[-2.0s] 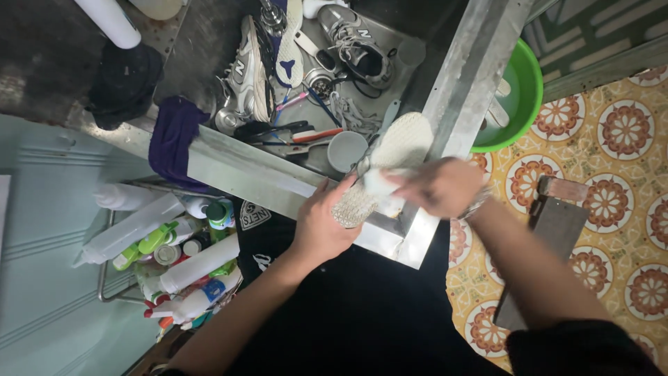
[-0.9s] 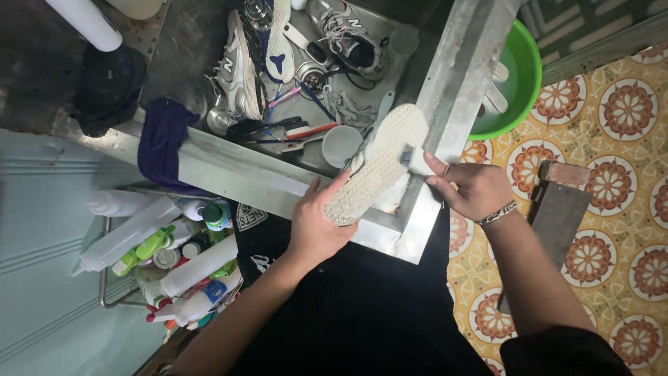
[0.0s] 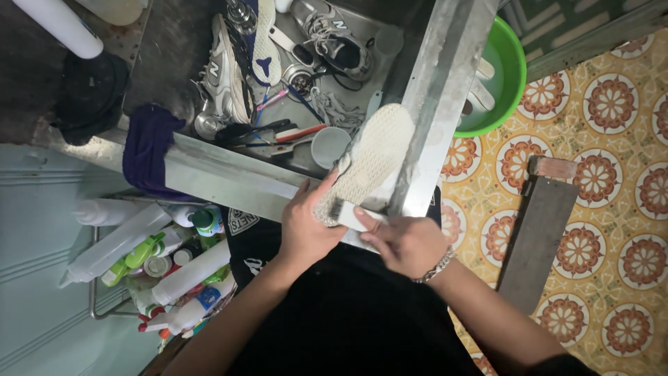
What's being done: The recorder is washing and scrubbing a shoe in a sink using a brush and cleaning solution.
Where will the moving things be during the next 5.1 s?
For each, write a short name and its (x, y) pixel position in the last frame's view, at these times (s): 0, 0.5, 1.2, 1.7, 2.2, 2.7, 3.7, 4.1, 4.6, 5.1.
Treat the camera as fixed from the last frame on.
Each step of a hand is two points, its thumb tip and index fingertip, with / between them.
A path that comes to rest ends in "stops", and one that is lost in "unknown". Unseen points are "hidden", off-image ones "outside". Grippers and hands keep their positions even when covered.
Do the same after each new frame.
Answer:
white sneaker: (366, 164) (367, 165) (367, 167) (368, 169) (370, 166) (366, 168) (367, 168) (372, 169) (366, 166) (318, 140)
white scrub brush: (357, 217) (419, 167) (393, 181) (391, 189) (373, 194) (415, 151) (408, 151) (366, 198) (392, 165) (417, 116)
left hand: (347, 220)/(337, 172) (345, 224)/(337, 174) (346, 224)/(337, 174) (347, 225)/(337, 174) (347, 223)/(336, 174) (346, 225)/(338, 175) (346, 224)/(338, 176) (349, 225)/(339, 173) (349, 223)/(335, 174) (319, 198)/(294, 160)
right hand: (373, 230)/(374, 214) (414, 196)/(418, 193) (398, 205)/(395, 179) (395, 206)/(395, 189) (387, 210)/(387, 196) (414, 180)/(412, 154) (413, 178)/(412, 164) (379, 221)/(373, 194) (402, 187)/(396, 169) (425, 139)/(427, 112)

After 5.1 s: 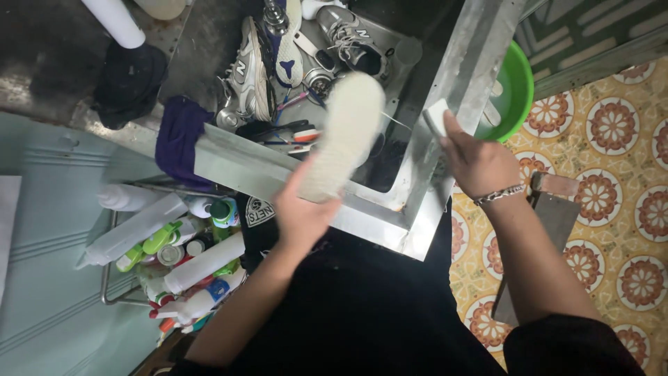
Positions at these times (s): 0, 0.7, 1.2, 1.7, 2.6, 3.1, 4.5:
white sneaker: (343, 136) (310, 141) (370, 153) (373, 159) (372, 161) stops
white scrub brush: (437, 120) (401, 156) (372, 184) (382, 176) (369, 183) (376, 179) (353, 213)
left hand: (340, 191)/(320, 153) (314, 196)/(284, 160) (363, 200)/(345, 160) (367, 206)/(356, 163) (367, 211)/(354, 164) (369, 214)/(358, 162) (364, 219)/(358, 162)
right hand: (443, 142)/(447, 117) (351, 152)/(360, 146) (390, 212)/(381, 178) (392, 202)/(388, 177) (385, 201)/(378, 174) (390, 200)/(381, 180) (377, 225)/(365, 213)

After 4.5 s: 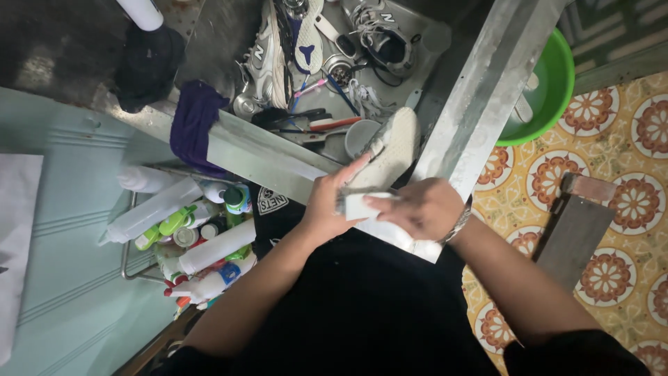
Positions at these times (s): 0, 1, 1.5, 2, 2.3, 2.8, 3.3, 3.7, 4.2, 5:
white sneaker: (386, 157) (381, 145) (381, 146) (379, 144) (378, 148) (371, 154) (377, 157) (373, 154) (374, 158) (276, 126)
white scrub brush: (363, 206) (406, 179) (399, 185) (370, 202) (366, 202) (378, 182) (361, 191) (379, 175) (403, 162) (369, 136)
left hand: (374, 213)/(371, 154) (381, 202)/(365, 172) (377, 205)/(358, 172) (368, 207)/(349, 172) (369, 206)/(347, 172) (362, 205)/(344, 172) (360, 200)/(346, 172) (356, 201)/(345, 170) (357, 199)/(348, 169) (286, 198)/(283, 173)
right hand: (387, 220)/(375, 206) (410, 209)/(408, 195) (405, 216)/(401, 208) (391, 221)/(380, 200) (387, 220)/(379, 202) (396, 191)/(388, 184) (378, 206)/(364, 191) (395, 193)/(384, 178) (418, 174)/(403, 157) (372, 147)/(373, 130)

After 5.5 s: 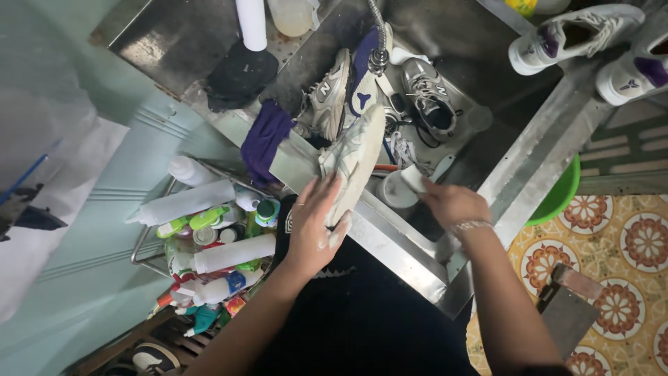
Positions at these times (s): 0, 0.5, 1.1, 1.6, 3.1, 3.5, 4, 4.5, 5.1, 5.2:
white sneaker: (353, 162) (416, 187) (423, 187) stops
white scrub brush: (414, 181) (432, 210) (449, 200) (421, 216) (414, 221) (435, 205) (425, 222) (408, 236) (410, 236) (428, 213)
left hand: (347, 214)/(336, 175) (385, 239)/(408, 189) (391, 242)/(420, 187) (390, 241)/(416, 186) (392, 242)/(413, 189) (396, 239)/(417, 190) stops
right hand: (421, 196)/(423, 181) (442, 238)/(438, 206) (451, 217)/(456, 194) (428, 235)/(429, 212) (422, 244)/(421, 221) (440, 226)/(440, 210) (434, 243)/(431, 224) (419, 263)/(415, 234) (421, 261)/(417, 237) (436, 237)/(434, 216)

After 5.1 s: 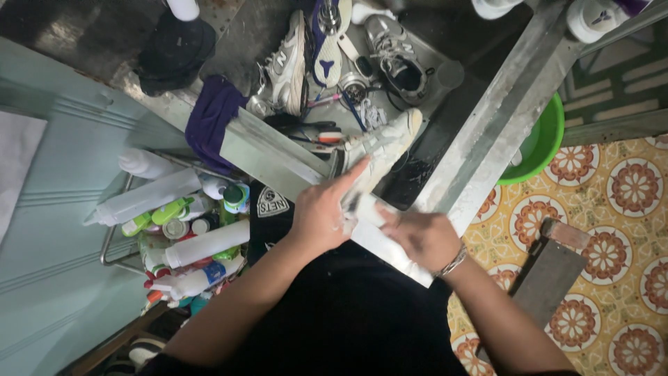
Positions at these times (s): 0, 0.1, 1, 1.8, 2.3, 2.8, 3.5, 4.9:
white sneaker: (378, 153) (375, 154) (372, 154) (375, 161) (379, 156) (381, 155) (383, 151) (305, 147)
white scrub brush: (369, 210) (387, 185) (384, 189) (423, 160) (371, 216) (392, 187) (371, 215) (377, 161)
left hand: (355, 215)/(366, 157) (355, 217)/(366, 157) (357, 216)/(366, 155) (358, 222)/(370, 161) (359, 222)/(371, 159) (362, 220)/(374, 160) (360, 221)/(371, 157) (328, 212)/(307, 162)
right hand: (382, 235)/(376, 211) (396, 208)/(393, 187) (393, 213)/(390, 206) (427, 185)/(430, 180) (384, 241)/(376, 216) (403, 213)/(400, 207) (386, 240)/(377, 214) (379, 173)/(382, 162)

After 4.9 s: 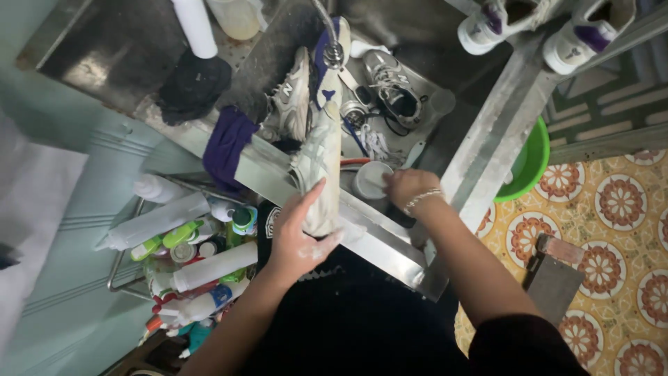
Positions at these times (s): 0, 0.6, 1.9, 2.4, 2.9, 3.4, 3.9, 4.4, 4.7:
white sneaker: (319, 169) (324, 173) (355, 181) (344, 176) (355, 176) (348, 171) (368, 184) (350, 171) (371, 183)
white scrub brush: (382, 180) (397, 185) (408, 189) (402, 214) (406, 189) (404, 207) (414, 186) (407, 212) (419, 199)
left hand: (342, 229)/(322, 182) (351, 236)/(341, 213) (381, 223)/(378, 187) (375, 220)/(372, 187) (382, 221)/(377, 184) (375, 212)/(367, 176) (399, 219)/(388, 186) (391, 202)/(376, 174) (396, 209)/(383, 172)
right hand: (385, 191)/(387, 180) (405, 209)/(405, 180) (405, 218)/(414, 194) (401, 241)/(409, 217) (402, 217)/(406, 202) (402, 237)/(410, 212) (409, 218)/(413, 197) (406, 234)/(415, 209) (413, 229)/(426, 203)

